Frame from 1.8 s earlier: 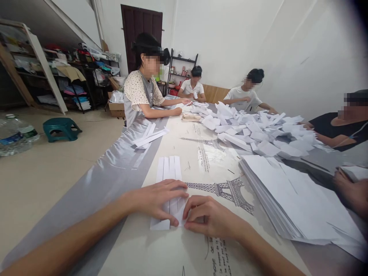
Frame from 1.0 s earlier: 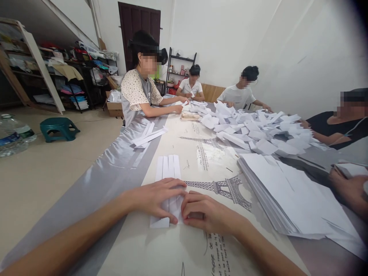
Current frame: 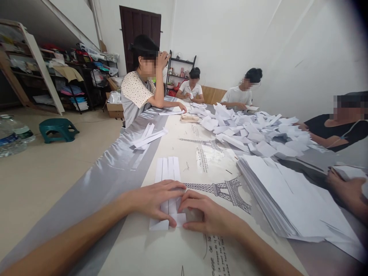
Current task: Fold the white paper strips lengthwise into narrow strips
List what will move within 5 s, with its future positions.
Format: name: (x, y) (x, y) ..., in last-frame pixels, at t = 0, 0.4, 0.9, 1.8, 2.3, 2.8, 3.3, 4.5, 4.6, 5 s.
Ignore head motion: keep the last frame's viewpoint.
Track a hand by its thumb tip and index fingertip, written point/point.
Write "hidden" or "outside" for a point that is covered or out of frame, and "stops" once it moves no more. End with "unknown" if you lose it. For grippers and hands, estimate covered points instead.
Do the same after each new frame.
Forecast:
narrow folded white paper strip: (176, 190) (178, 189) (193, 174) (195, 152) (155, 130) (155, 142) stops
left hand: (176, 230)/(190, 201) (178, 228)/(191, 194) (181, 186)/(183, 177) (168, 173)/(177, 171) (157, 166)/(157, 147) (156, 166)/(149, 156) (154, 166)/(149, 159) (153, 167)/(152, 161) stops
right hand: (187, 229)/(181, 216) (187, 226)/(188, 216) (193, 189)/(191, 189) (194, 192)/(187, 183) (191, 201)/(182, 191) (191, 201)/(183, 192) (192, 201)/(183, 192) (252, 175)/(250, 175) (252, 176)/(250, 175) (255, 174)/(254, 170)

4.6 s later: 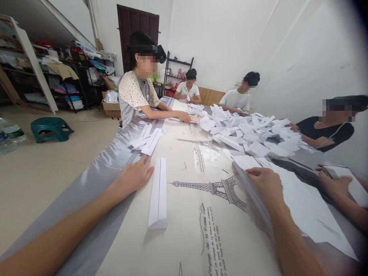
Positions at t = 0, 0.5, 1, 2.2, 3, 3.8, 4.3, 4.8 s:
wide white paper strip: hidden hidden (263, 185) (265, 188) (193, 187) (189, 185) (190, 184) (191, 183)
right hand: (247, 175)/(245, 174) (250, 173)/(249, 169) (246, 171)/(246, 171) (250, 172)/(247, 169) (189, 194)/(183, 180) (203, 180)/(200, 169) (204, 180)/(202, 169) (212, 171)/(207, 168)

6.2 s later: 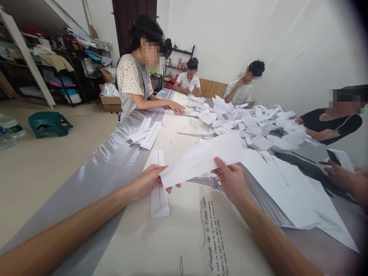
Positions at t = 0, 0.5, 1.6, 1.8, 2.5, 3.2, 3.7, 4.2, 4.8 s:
wide white paper strip: (201, 159) (201, 158) (200, 163) (202, 164) (204, 163) (195, 159) (199, 165) (192, 171) (179, 170)
left hand: (174, 169)/(178, 182) (172, 166)/(174, 170) (173, 171)/(173, 178) (174, 172)/(174, 178) (169, 170)/(177, 167) (175, 173)/(177, 169) (182, 191)/(188, 185) (182, 179)/(183, 174) (178, 172)/(173, 183)
right hand: (215, 159)/(214, 166) (217, 159)/(220, 165) (211, 162)/(211, 158) (209, 163)/(209, 161) (224, 157)/(223, 155) (203, 168)/(199, 160) (198, 173)/(192, 166) (189, 183)/(184, 180) (186, 182)/(186, 187)

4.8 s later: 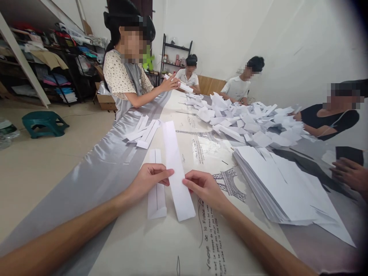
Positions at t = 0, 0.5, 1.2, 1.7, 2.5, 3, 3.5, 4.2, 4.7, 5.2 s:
wide white paper strip: (176, 169) (175, 169) (167, 163) (169, 167) (171, 176) (178, 183) (194, 198) (194, 208) (193, 212) (191, 214)
left hand: (175, 171)/(170, 182) (177, 174)/(176, 183) (163, 156)/(166, 163) (163, 155)/(165, 162) (154, 150)/(153, 154) (157, 151)/(158, 157) (180, 178)/(171, 193) (171, 166)/(165, 184) (179, 180)/(167, 197) (175, 170)/(165, 188)
right hand: (183, 181)/(184, 186) (185, 180)/(182, 185) (182, 186)/(191, 198) (184, 184)/(191, 199) (185, 191)/(204, 200) (184, 188)/(197, 200) (186, 177)/(186, 189) (184, 180)/(191, 194) (184, 180)/(192, 195) (183, 181)/(195, 195)

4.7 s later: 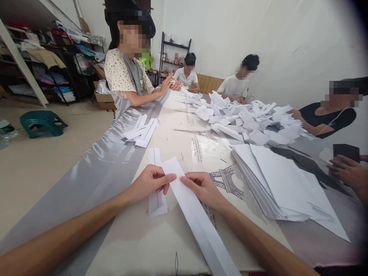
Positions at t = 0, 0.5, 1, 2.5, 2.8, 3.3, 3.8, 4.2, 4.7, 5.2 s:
wide white paper strip: (191, 209) (188, 211) (191, 207) (183, 185) (181, 185) (181, 185) (182, 184) (181, 183) (180, 181) (181, 179)
left hand: (177, 178)/(165, 194) (172, 168)/(163, 186) (176, 173)/(165, 191) (171, 170)/(166, 185) (171, 169)/(162, 184) (171, 168)/(160, 183) (171, 169)/(167, 184) (175, 173)/(167, 188) (176, 177)/(171, 191) (178, 183)/(169, 198)
right hand: (182, 178)/(190, 192) (181, 178)/(193, 192) (180, 179)/(185, 189) (185, 175)/(185, 183) (182, 177)/(182, 185) (182, 178)/(181, 186) (183, 178)/(183, 184) (183, 179)/(187, 186) stops

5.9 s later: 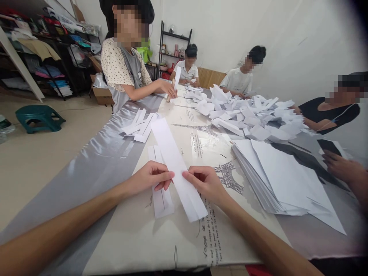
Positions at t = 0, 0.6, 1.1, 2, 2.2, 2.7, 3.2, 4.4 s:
wide white paper strip: (177, 168) (177, 165) (178, 162) (185, 159) (185, 159) (199, 149) (194, 153) (172, 186)
left hand: (177, 177)/(166, 190) (179, 181)/(172, 194) (179, 183)/(168, 195) (180, 186)/(163, 198) (179, 184)/(163, 197) (180, 185)/(168, 195) (180, 184)/(167, 193) (163, 154)/(147, 169)
right hand: (184, 174)/(195, 187) (184, 172)/(194, 187) (184, 174)/(190, 189) (182, 176)/(190, 190) (182, 176)/(190, 190) (189, 166)/(197, 180) (188, 164)/(201, 182) (177, 210)/(191, 214)

